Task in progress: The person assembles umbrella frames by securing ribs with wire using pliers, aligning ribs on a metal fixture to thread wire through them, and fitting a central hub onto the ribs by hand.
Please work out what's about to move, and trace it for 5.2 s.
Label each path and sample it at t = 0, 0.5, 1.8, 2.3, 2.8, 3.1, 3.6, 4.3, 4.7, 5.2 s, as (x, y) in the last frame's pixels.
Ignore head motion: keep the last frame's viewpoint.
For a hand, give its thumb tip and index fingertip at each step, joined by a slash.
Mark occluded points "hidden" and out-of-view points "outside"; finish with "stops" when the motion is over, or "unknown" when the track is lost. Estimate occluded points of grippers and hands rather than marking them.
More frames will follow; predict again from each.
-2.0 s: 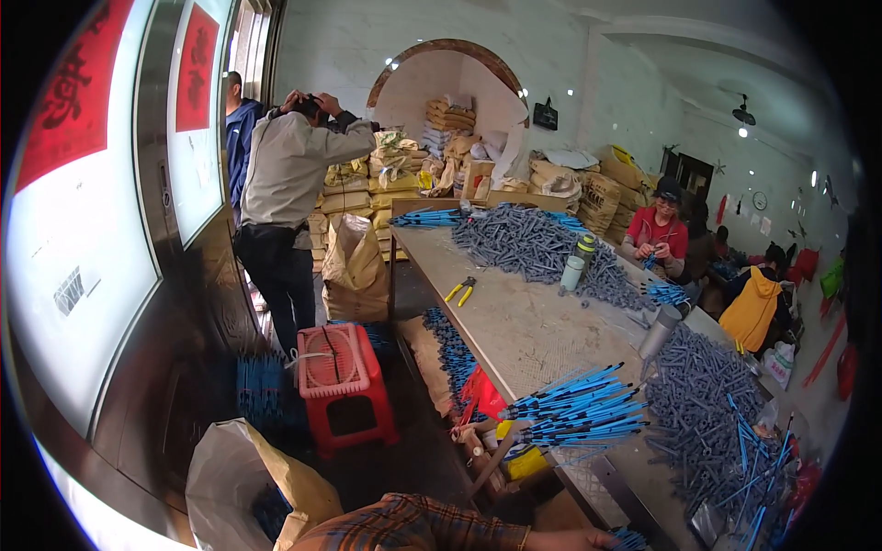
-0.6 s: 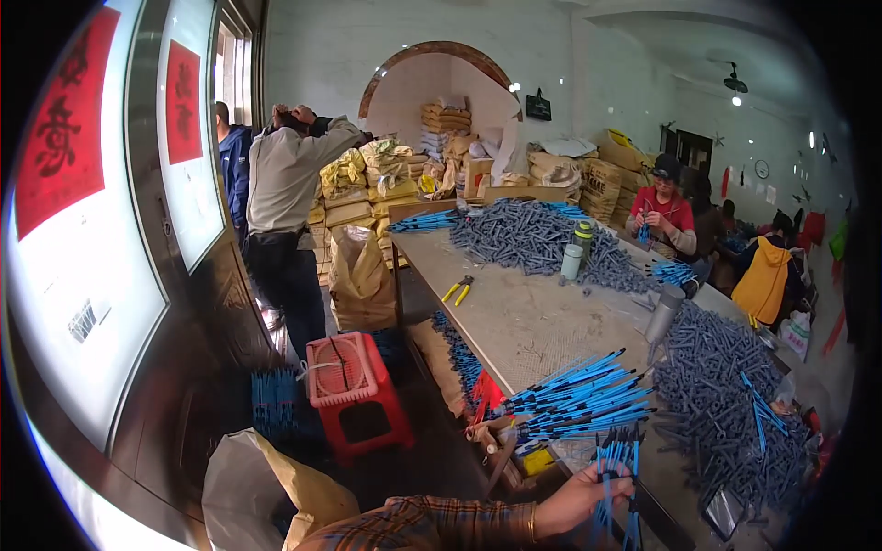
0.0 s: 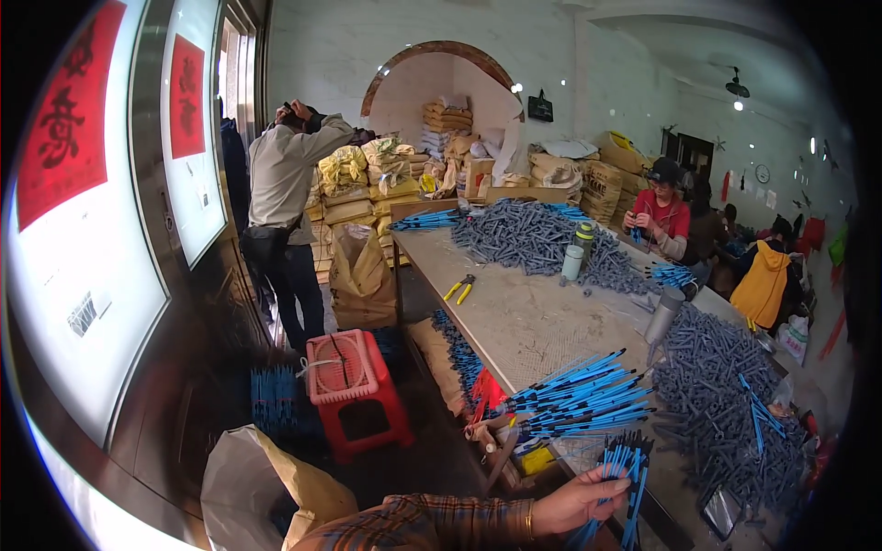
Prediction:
bundle of blue and black umbrella ribs: (620, 479) (627, 486) (609, 519) (632, 511) (632, 484) (621, 481) (600, 481) (610, 469) (617, 465) (621, 481)
left hand: (619, 482)/(627, 478) (618, 500)/(638, 486) (606, 540)/(610, 548) (625, 532)/(635, 538) (636, 503)/(644, 501) (630, 485)/(635, 478) (619, 469)/(616, 460) (624, 473)/(622, 463) (625, 474)/(627, 464) (629, 480)/(636, 477)

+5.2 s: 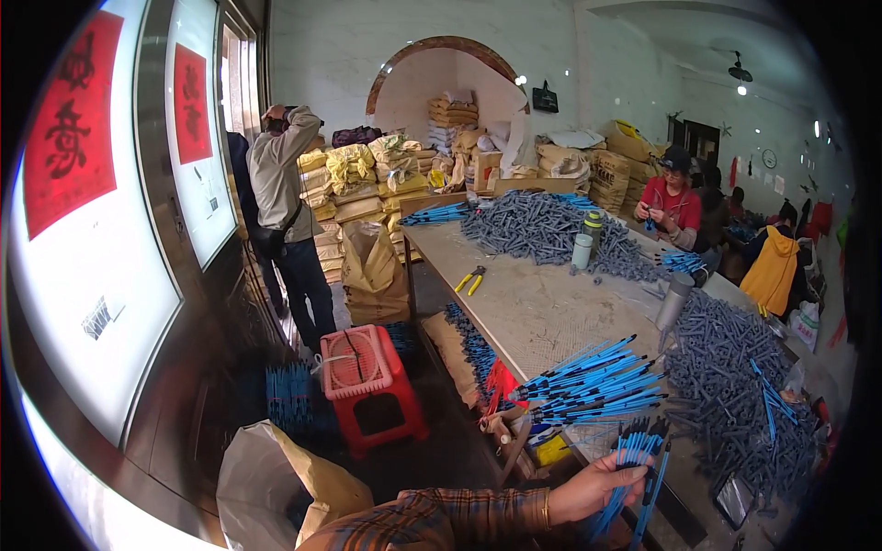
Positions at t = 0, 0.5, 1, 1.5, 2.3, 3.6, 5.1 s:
bundle of blue and black umbrella ribs: (631, 468) (637, 484) (611, 484) (610, 521) (614, 524) stops
left hand: (640, 468)/(647, 465) (634, 501)/(650, 493) (609, 510)/(622, 512) outside outside outside outside
right hand: outside/(629, 550) outside outside/(653, 537) (626, 523)/(614, 505) outside outside outside

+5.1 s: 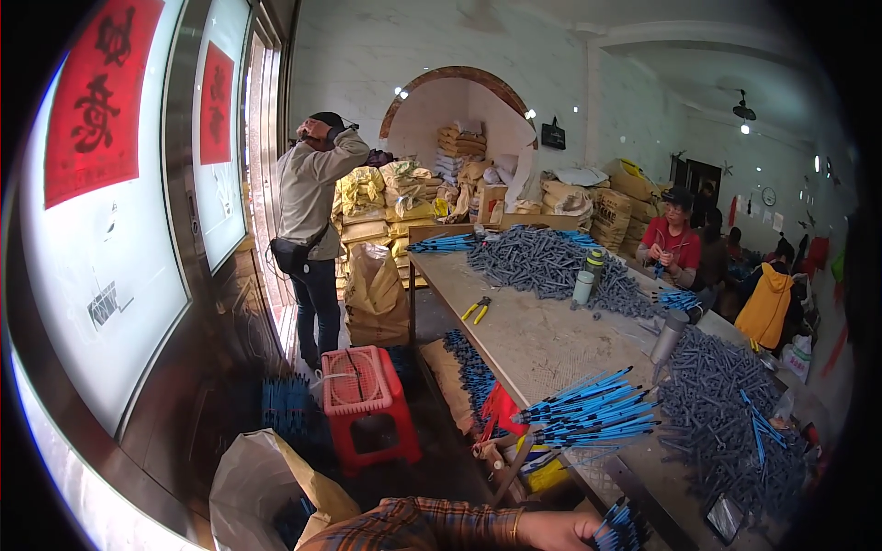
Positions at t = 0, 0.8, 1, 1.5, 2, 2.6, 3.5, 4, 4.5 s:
bundle of blue and black umbrella ribs: (619, 528) (617, 526) (618, 526) (620, 528) (625, 527) (579, 543) (592, 540) (627, 524) (632, 518)
right hand: outside outside outside outside outside (652, 542)/(604, 508) (663, 522)/(630, 495) (703, 531)/(712, 515) (691, 549)/(701, 532)

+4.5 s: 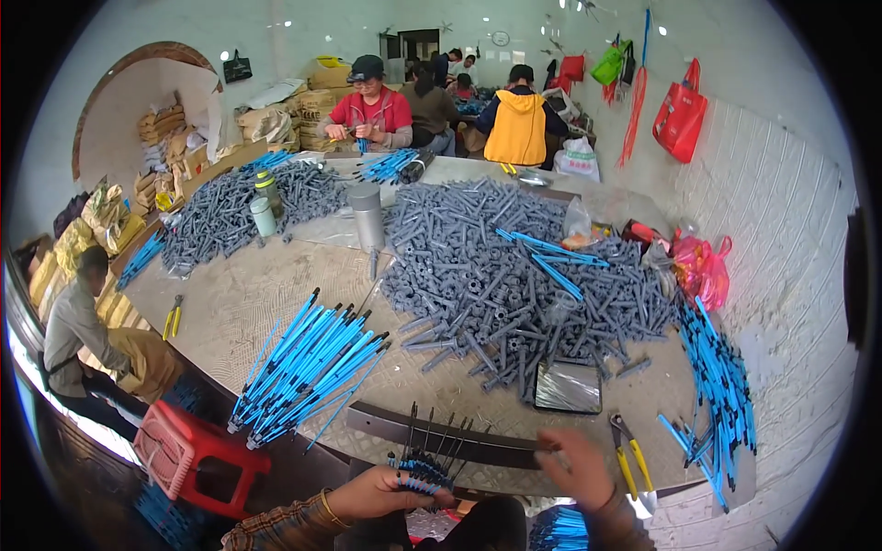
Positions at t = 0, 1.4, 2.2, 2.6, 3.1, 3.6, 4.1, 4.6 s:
bundle of blue and black umbrella ribs: (423, 471) (427, 471) (425, 475) (424, 476) (423, 476) (426, 476) (428, 477) (441, 469)
left hand: (426, 503)/(446, 495) (437, 488)/(450, 477) (434, 492)/(448, 482) (435, 495)/(449, 485) (435, 495)/(449, 485) (434, 496)/(451, 484) (437, 500)/(452, 492) (461, 505)/(470, 501)
right hand: (546, 457)/(545, 432) (477, 491)/(475, 482) (453, 487)/(456, 479) (454, 490)/(452, 484) (448, 499)/(445, 483) (448, 496)/(430, 475) (441, 499)/(430, 486) (447, 482)/(440, 460)

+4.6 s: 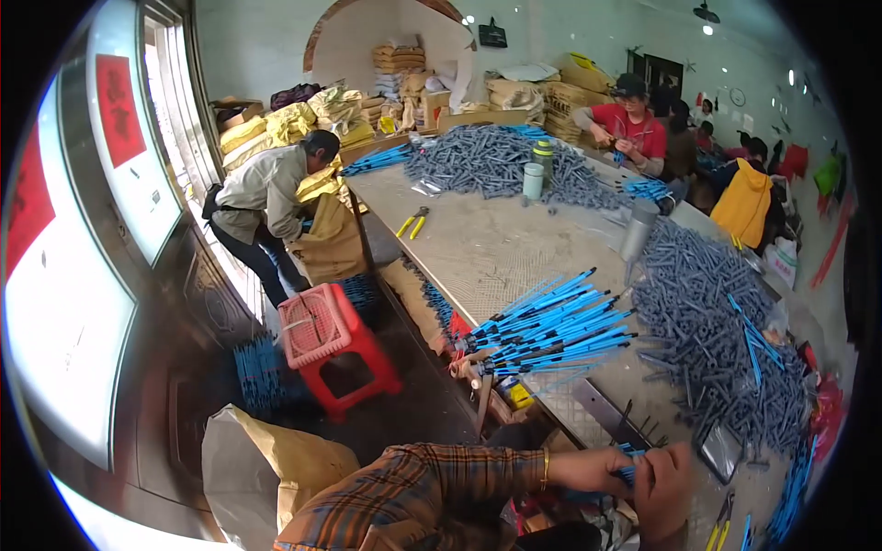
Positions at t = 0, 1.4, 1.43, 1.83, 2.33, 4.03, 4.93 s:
bundle of blue and black umbrella ribs: (634, 457) (619, 459) stops
left hand: (630, 494)/(635, 494) (612, 481)/(626, 480) (611, 481)/(624, 480) (611, 482)/(622, 482) (608, 490)/(621, 489) stops
right hand: (642, 467)/(648, 446) (716, 443)/(718, 441) (703, 453)/(705, 449) (660, 479)/(662, 471) (654, 476)/(660, 466) (646, 481)/(648, 473) (651, 470)/(656, 462)

